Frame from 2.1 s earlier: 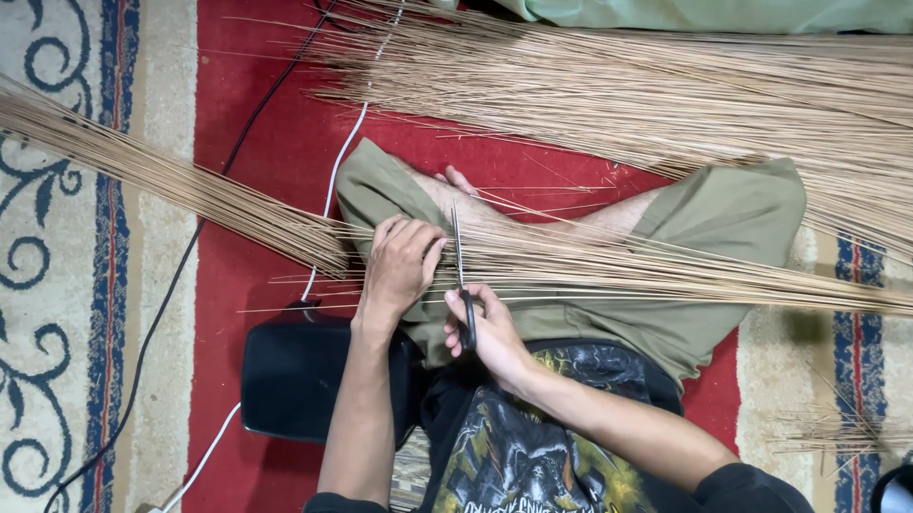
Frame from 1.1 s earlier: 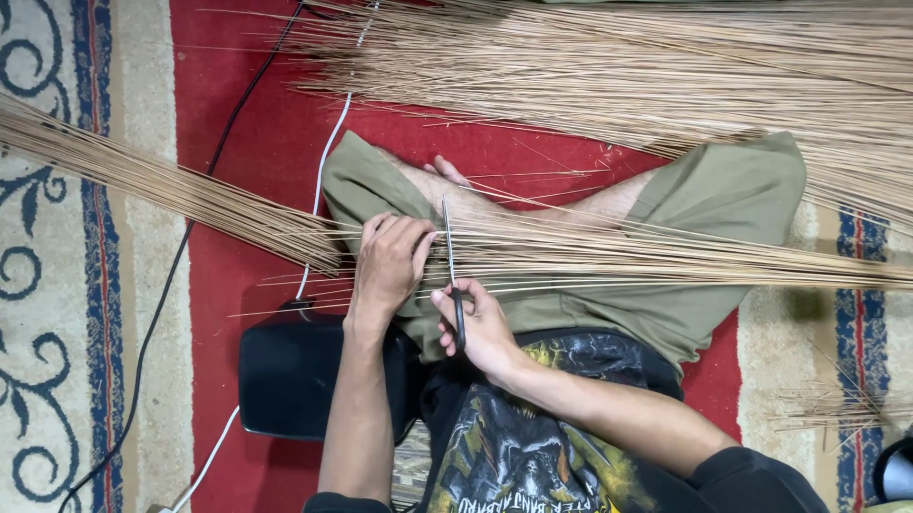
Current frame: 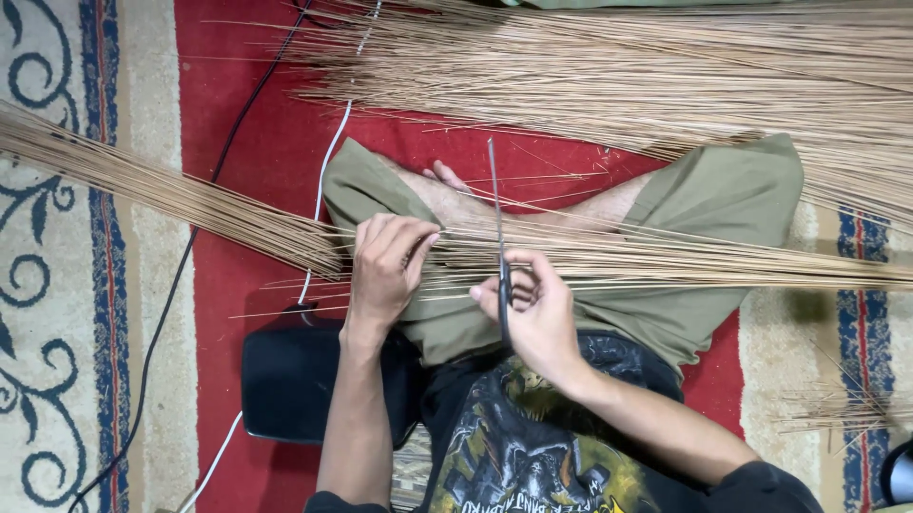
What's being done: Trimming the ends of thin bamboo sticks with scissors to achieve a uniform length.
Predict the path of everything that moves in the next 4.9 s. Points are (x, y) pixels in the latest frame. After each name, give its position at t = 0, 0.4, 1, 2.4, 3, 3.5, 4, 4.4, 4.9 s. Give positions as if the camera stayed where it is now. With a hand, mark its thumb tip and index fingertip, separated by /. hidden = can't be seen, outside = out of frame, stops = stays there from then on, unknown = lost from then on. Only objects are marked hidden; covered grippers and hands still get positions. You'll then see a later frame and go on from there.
black-handled scissors: (502, 254) (556, 218) (657, 161) (519, 271) (467, 327) (450, 309) (437, 290) (439, 286) (439, 282)
narrow bundle of thin bamboo sticks: (613, 261) (640, 259) (633, 263) (608, 267) stops
left hand: (439, 233)/(440, 229) (514, 251)/(518, 247) (520, 195)/(523, 191) (424, 254)/(427, 245) (421, 242)/(422, 234) (421, 241)/(421, 235) (426, 239)/(426, 237) stops
right hand: (474, 292)/(500, 256) (527, 260)/(554, 222) (623, 195)/(648, 173) (498, 312)/(517, 273) (462, 351)/(460, 348) (442, 320)/(439, 325) (421, 300)/(428, 305) (422, 291)/(430, 299) (424, 289)/(432, 297)

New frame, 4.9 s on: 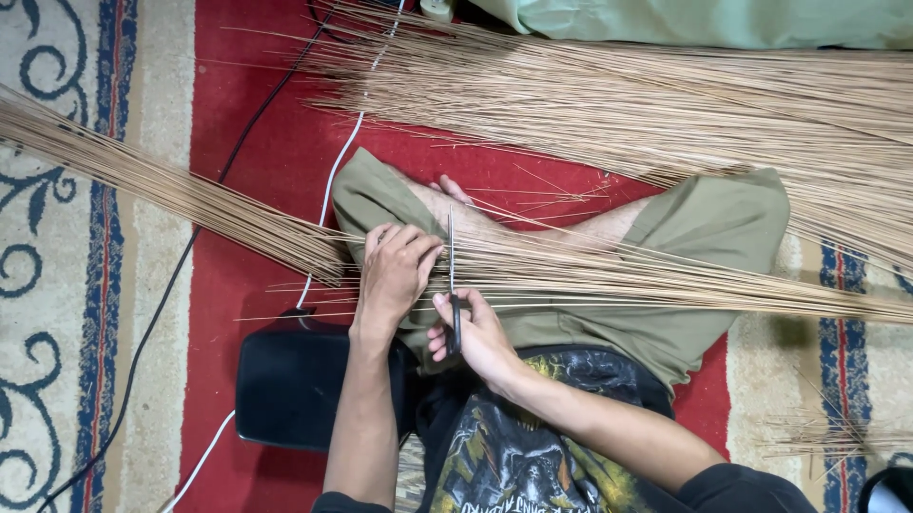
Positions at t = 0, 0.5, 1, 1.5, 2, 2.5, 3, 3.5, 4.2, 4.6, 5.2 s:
black-handled scissors: (452, 288) (455, 287) (454, 284) (454, 291) (468, 273) (564, 226) (652, 185) (636, 187) (500, 295) (489, 316) (472, 328)
narrow bundle of thin bamboo sticks: (613, 276) (613, 277) (616, 277) (614, 278) (616, 278) (635, 278) (625, 283) (617, 277) (609, 282) stops
left hand: (443, 248)/(443, 246) (443, 249)/(443, 247) (442, 248)/(443, 246) (441, 246)/(443, 246) (426, 248)/(434, 243) (519, 263)/(525, 259) (553, 214)/(557, 201) (468, 222)/(474, 207) (437, 254)/(431, 240) (439, 250)/(440, 235) (439, 247)/(441, 237)
right hand: (439, 294)/(443, 303) (440, 292)/(444, 300) (440, 291)/(443, 299) (436, 306)/(443, 309) (445, 306)/(464, 282) (533, 261)/(560, 233) (622, 214)/(648, 194) (604, 221)/(632, 199) (485, 335)/(497, 304) (475, 352)/(482, 320) (464, 358)/(466, 342)

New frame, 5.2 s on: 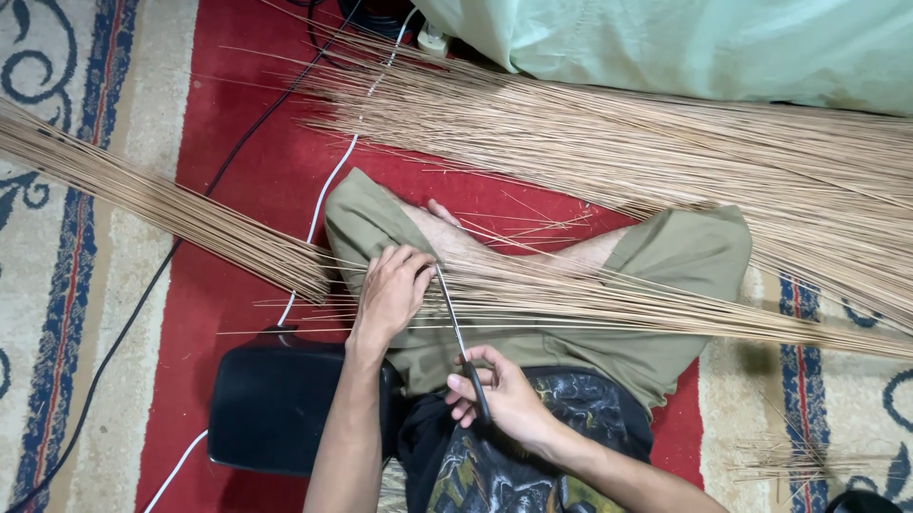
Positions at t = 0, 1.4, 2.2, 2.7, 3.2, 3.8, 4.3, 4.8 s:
black-handled scissors: (462, 351) (440, 317) (437, 312) stops
right hand: (454, 380)/(455, 364) (428, 325)/(432, 327) (427, 323)/(428, 325) (427, 317)/(427, 322) (427, 315)/(428, 323) stops

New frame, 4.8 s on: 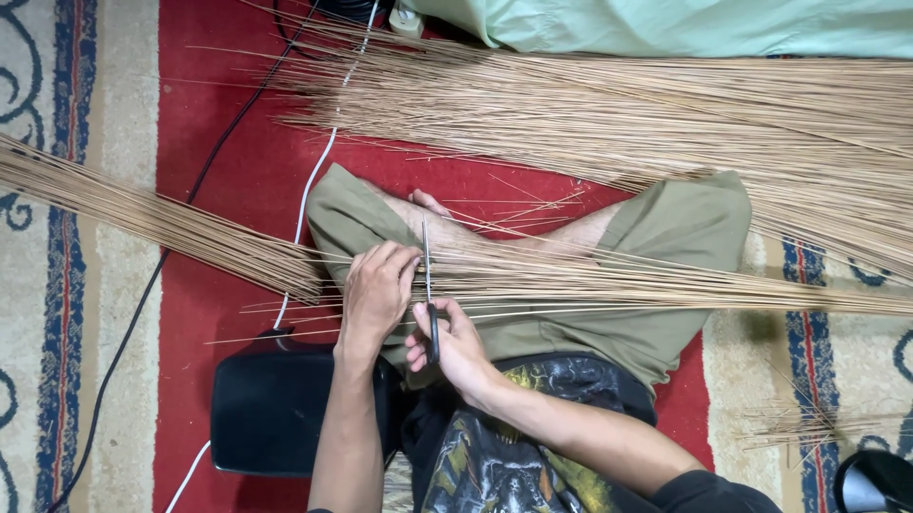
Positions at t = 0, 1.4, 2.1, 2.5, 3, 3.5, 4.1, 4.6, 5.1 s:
black-handled scissors: (429, 298) (427, 309) (575, 217) (599, 190) (615, 178) (573, 225) (459, 331) (447, 334) (451, 335)
narrow bundle of thin bamboo sticks: (592, 279) (591, 278) (627, 273) (611, 283) (604, 275) (615, 282) (588, 281) stops
left hand: (418, 259)/(422, 256) (403, 252)/(410, 246) (527, 254)/(538, 251) (550, 225)/(556, 220) (506, 210)/(502, 188) (410, 258)/(412, 247) (410, 267)/(410, 261) (412, 265)/(409, 253) (411, 271)/(409, 247)
right hand: (418, 303)/(419, 310) (411, 333)/(424, 322) (537, 253)/(564, 227) (566, 222)/(591, 200) (583, 207)/(610, 188) (546, 256)/(562, 227) (456, 354)/(447, 341) (450, 360)/(440, 354) (454, 357)/(444, 354)

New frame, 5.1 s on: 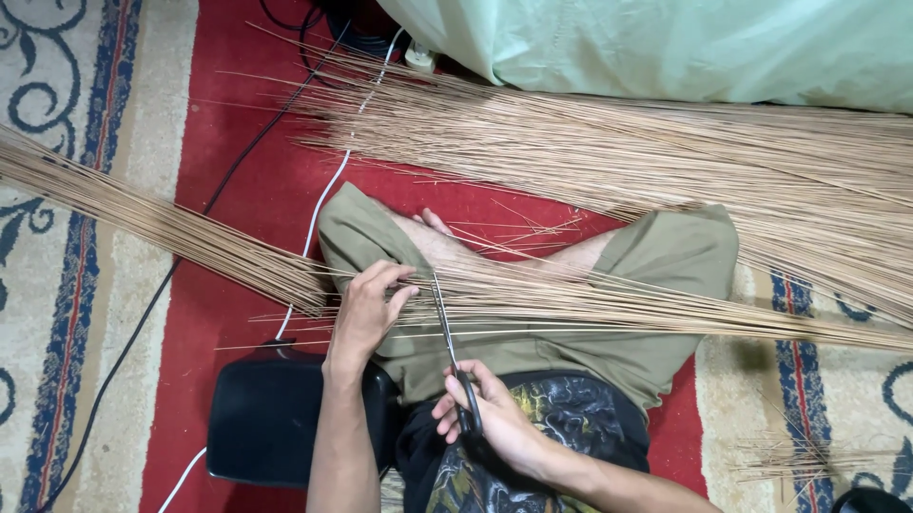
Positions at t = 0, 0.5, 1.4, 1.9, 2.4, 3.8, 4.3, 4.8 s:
black-handled scissors: (451, 356) (442, 354) (433, 321) (433, 321) (435, 329) (567, 217) (575, 213) (555, 252)
left hand: (415, 293)/(414, 270) (418, 284)/(419, 278) (419, 288)/(419, 282) (417, 285)/(418, 278) (413, 283)/(415, 274) (538, 248)/(539, 248) (491, 257)/(493, 249) (414, 290)/(412, 279)
right hand: (454, 378)/(443, 375) (443, 375)/(434, 371) (426, 337)/(424, 335) (423, 339)/(423, 336) (420, 351)/(424, 345) (552, 251)/(570, 224) (561, 243)/(578, 219) (535, 280)/(548, 254)

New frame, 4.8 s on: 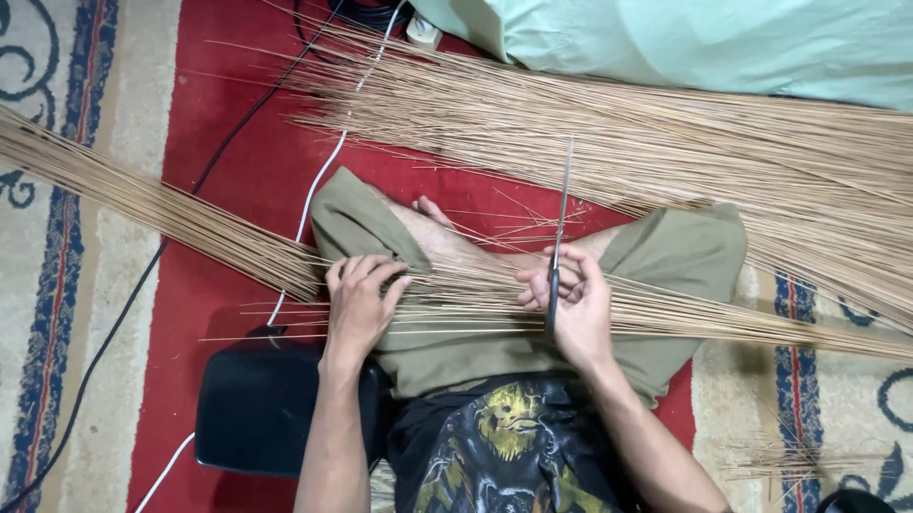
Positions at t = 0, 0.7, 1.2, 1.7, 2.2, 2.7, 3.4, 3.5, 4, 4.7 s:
black-handled scissors: (558, 245) (453, 353) (444, 355) (440, 352) (434, 331) (431, 316) (432, 309) (433, 309) (432, 309) (517, 269)
left hand: (410, 280)/(408, 269) (406, 279)/(402, 275) (412, 273)/(417, 260) (415, 273)/(416, 266) (414, 271)/(419, 263) (414, 273)/(419, 263) (417, 271)/(426, 267) (417, 272)/(426, 268) (417, 272)/(425, 270) (462, 294)/(466, 285)
right hand: (536, 275)/(550, 248) (447, 377)/(443, 361) (441, 377)/(435, 371) (437, 371)/(431, 369) (428, 344)/(424, 345) (423, 325)/(423, 325) (423, 315)/(424, 319) (423, 314)/(424, 318) (422, 318)/(422, 322) (477, 301)/(509, 271)

